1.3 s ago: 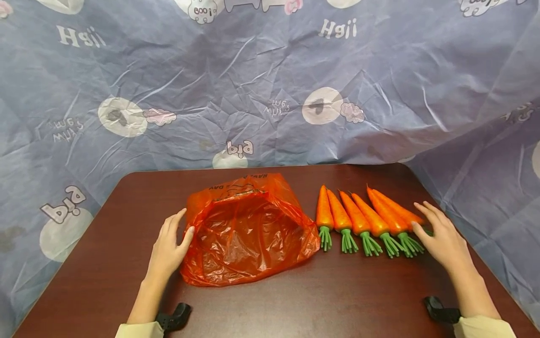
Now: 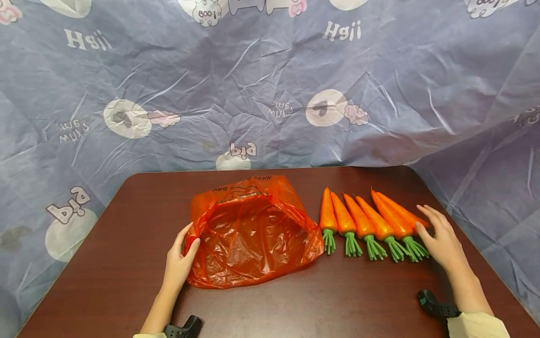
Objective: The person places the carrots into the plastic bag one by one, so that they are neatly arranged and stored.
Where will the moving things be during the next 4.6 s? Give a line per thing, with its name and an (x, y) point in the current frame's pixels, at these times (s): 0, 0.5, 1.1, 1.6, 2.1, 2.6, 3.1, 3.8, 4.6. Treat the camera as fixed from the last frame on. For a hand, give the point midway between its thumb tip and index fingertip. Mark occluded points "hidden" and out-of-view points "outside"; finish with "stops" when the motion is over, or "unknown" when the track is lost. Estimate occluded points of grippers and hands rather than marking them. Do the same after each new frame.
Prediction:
orange carrot with green top: (406, 216) (409, 214) (411, 214) (416, 216) (423, 215) (423, 215) (418, 214) (402, 214) (375, 225)
right hand: (424, 214) (423, 217) (424, 219) (427, 221) (434, 221) (432, 221) (428, 220) (413, 221) (385, 232)

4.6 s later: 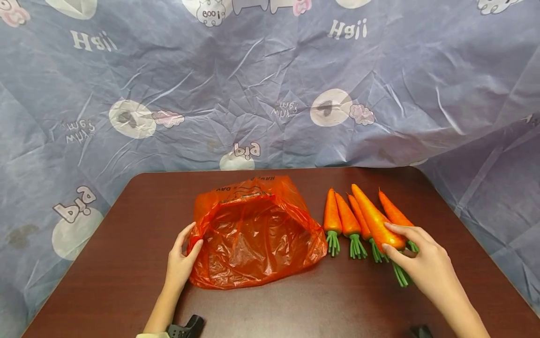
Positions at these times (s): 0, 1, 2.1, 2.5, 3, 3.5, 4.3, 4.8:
orange carrot with green top: (380, 228) (339, 256) (296, 261) (286, 260) (275, 259) (263, 258) (244, 252) (236, 244)
right hand: (390, 235) (347, 263) (306, 269) (296, 266) (285, 265) (271, 263) (252, 254) (243, 246)

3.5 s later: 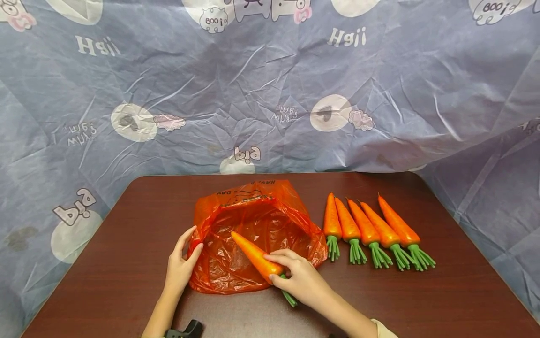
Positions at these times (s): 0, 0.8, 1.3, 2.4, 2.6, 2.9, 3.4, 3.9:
orange carrot with green top: (263, 261) (244, 255) (236, 247) (224, 240) stops
right hand: (272, 267) (252, 258) (243, 249) (228, 240) (227, 240) (226, 240) (226, 242) (233, 243)

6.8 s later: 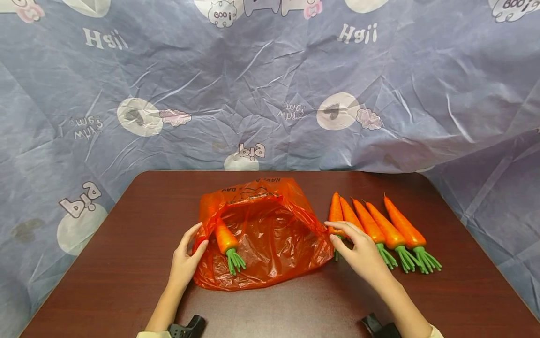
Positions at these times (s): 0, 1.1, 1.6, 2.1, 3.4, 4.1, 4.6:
right hand: (334, 230) (382, 220) (401, 222) (409, 228) (418, 236) (414, 237) (418, 233)

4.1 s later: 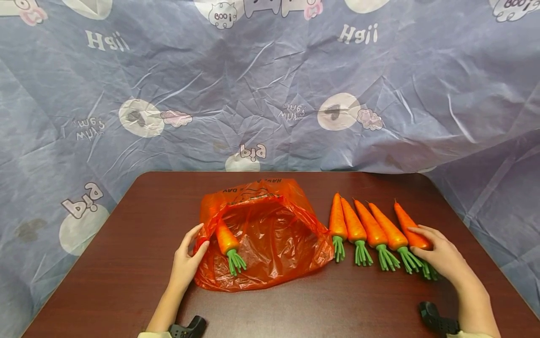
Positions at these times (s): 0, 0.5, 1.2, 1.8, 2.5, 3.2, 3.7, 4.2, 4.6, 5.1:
orange carrot with green top: (413, 232) (417, 231) (398, 222) (370, 223) (337, 238) (309, 259) (291, 262) (265, 254) (254, 244) (242, 235)
right hand: (416, 238) (420, 234) (399, 227) (374, 232) (345, 249) (316, 269) (298, 270) (271, 263) (257, 251) (244, 239)

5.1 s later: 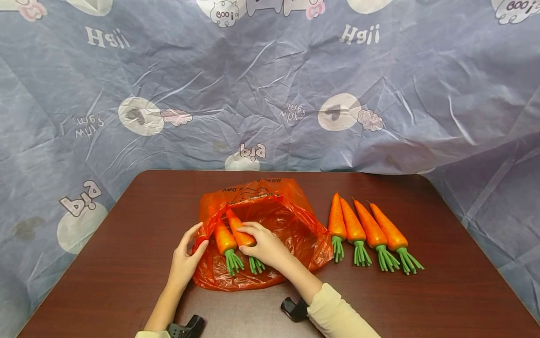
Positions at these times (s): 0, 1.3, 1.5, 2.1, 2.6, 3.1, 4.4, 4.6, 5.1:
right hand: (244, 238) (232, 238) (235, 239) (252, 235) (269, 238) (289, 240) (372, 237) (383, 235) (394, 238)

